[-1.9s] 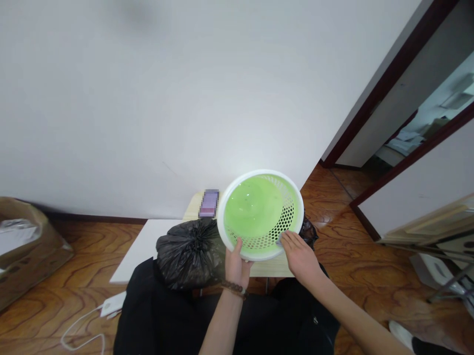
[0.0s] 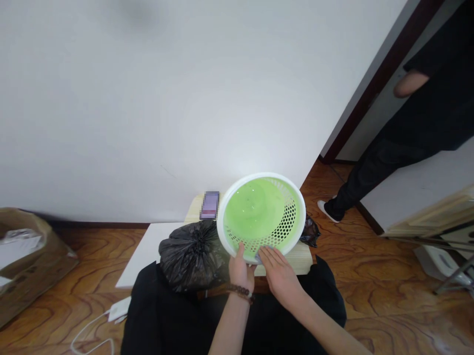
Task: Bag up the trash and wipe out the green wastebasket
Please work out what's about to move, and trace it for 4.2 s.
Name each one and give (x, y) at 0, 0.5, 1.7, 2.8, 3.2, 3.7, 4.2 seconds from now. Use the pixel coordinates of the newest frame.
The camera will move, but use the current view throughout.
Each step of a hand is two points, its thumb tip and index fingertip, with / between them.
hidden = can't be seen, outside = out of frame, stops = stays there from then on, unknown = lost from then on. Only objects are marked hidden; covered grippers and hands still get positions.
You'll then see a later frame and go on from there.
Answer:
small gray wiping cloth: (258, 255) (261, 253) (262, 246) (265, 245) (265, 246) (263, 247) (249, 247)
left hand: (246, 243)/(246, 240) (240, 237)/(224, 225) (269, 173)/(270, 165) stops
right hand: (268, 268)/(257, 252) (270, 257)/(261, 247) (265, 254)/(261, 241) (268, 249)/(265, 240) (272, 255)/(265, 242) (275, 256)/(264, 242) (261, 260)/(250, 243)

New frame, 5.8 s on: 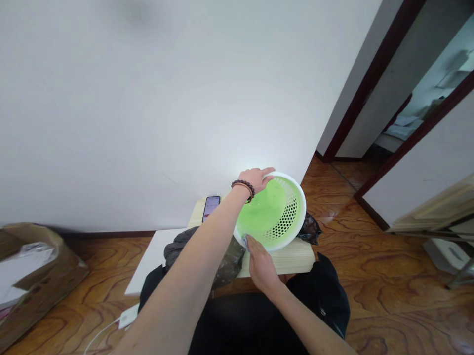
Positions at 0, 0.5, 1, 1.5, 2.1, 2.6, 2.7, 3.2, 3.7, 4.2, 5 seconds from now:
small gray wiping cloth: (246, 242) (257, 244) (271, 242) (269, 242) (274, 242) (259, 245) (268, 243) (253, 244) (266, 242) (268, 241) (270, 244)
left hand: (275, 177)/(274, 170) (275, 177)/(274, 170) (274, 177)/(274, 170) (272, 177)/(271, 169) (274, 177)/(274, 170) (269, 177)/(271, 169) (270, 177)/(272, 169) (264, 179)/(265, 170) (274, 176)/(285, 168) (268, 175)/(264, 170) (268, 178)/(277, 168)
right hand: (257, 255)/(246, 237) (268, 255)/(257, 239) (281, 254)/(270, 240) (278, 253)/(269, 240) (284, 251)/(274, 238) (271, 256)/(259, 240) (278, 254)/(267, 240) (260, 252)/(253, 239) (274, 247)/(266, 239) stops

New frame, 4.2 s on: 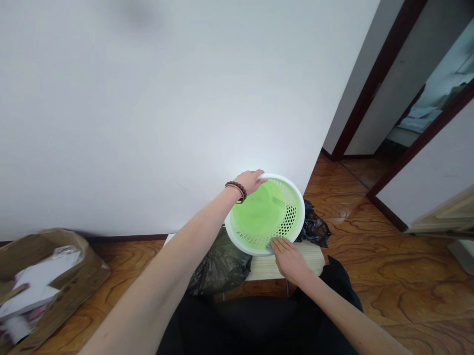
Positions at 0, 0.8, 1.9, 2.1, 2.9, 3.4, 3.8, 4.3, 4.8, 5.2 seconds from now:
green wastebasket with white rim: (264, 215) (272, 216) stops
small gray wiping cloth: (270, 246) (273, 248) (285, 243) (260, 247) (274, 245) (261, 248) (254, 248) (258, 250) (249, 244) (275, 252)
left hand: (267, 180)/(264, 175) (267, 182)/(276, 173) (275, 185)/(283, 175) (273, 185)/(281, 175) (275, 186)/(282, 178) (272, 187)/(280, 177) (274, 186)/(280, 176) (273, 187)/(280, 177) (275, 187)/(283, 178) (277, 188)/(284, 179)
right hand: (278, 256)/(271, 243) (279, 254)/(271, 244) (289, 249)/(285, 238) (268, 257)/(260, 243) (281, 252)/(273, 242) (272, 259)/(262, 246) (258, 260)/(255, 242) (265, 256)/(257, 247) (252, 253)/(248, 239) (281, 257)/(271, 249)

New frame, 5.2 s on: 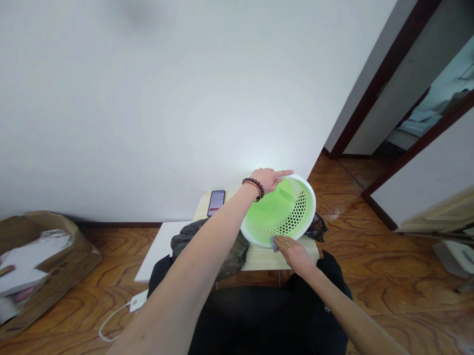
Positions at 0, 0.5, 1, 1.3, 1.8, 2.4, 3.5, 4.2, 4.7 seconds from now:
small gray wiping cloth: (275, 244) (242, 227) (276, 242) (244, 234) (269, 245) (286, 238) (280, 239) (277, 242) (243, 238)
left hand: (283, 180)/(291, 171) (281, 180)/(289, 171) (285, 180)/(293, 170) (282, 182)/(290, 173) (282, 183)/(289, 174) (262, 175)/(273, 163) (278, 175)/(275, 168) (281, 180)/(276, 173) (276, 179)/(270, 174)
right hand: (281, 249)/(272, 240) (245, 234)/(242, 220) (283, 247)/(274, 239) (248, 241)/(244, 230) (278, 251)/(267, 240) (292, 241)/(285, 234) (289, 244)/(278, 236) (286, 247)/(275, 237) (248, 246)/(243, 233)

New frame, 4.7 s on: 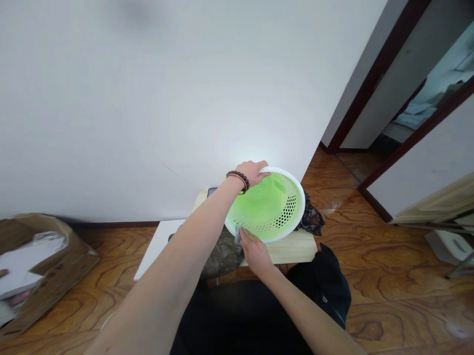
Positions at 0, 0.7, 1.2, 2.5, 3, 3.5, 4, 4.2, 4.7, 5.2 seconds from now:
small gray wiping cloth: (238, 235) (240, 235) (266, 238) (268, 237) (249, 236) (251, 236) (271, 238) (263, 236) (257, 240) (267, 239)
right hand: (244, 242)/(238, 229) (246, 243)/(241, 229) (274, 243)/(265, 233) (277, 243)/(267, 234) (257, 243)/(248, 231) (259, 242)/(251, 230) (280, 245)/(268, 233) (271, 241)/(262, 231) (265, 246)/(256, 234) (275, 244)/(266, 234)

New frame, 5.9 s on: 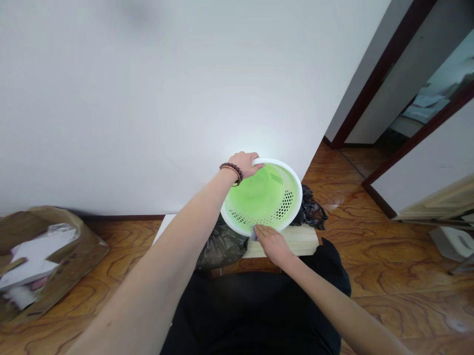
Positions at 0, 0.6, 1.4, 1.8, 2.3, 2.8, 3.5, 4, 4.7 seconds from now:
small gray wiping cloth: (254, 233) (241, 227) (258, 231) (275, 228) (275, 229) (258, 232) (268, 233) (244, 226) (258, 234)
left hand: (265, 166)/(257, 162) (265, 164)/(254, 162) (265, 164)/(254, 162) (254, 165)/(252, 152) (271, 163)/(266, 154) (277, 168)/(265, 164) stops
right hand: (262, 238)/(255, 227) (244, 236)/(241, 222) (264, 237)/(257, 226) (282, 233)/(273, 225) (280, 232)/(274, 224) (266, 238)/(257, 228) (276, 237)/(268, 228) (247, 234)/(246, 221) (261, 237)/(258, 227)

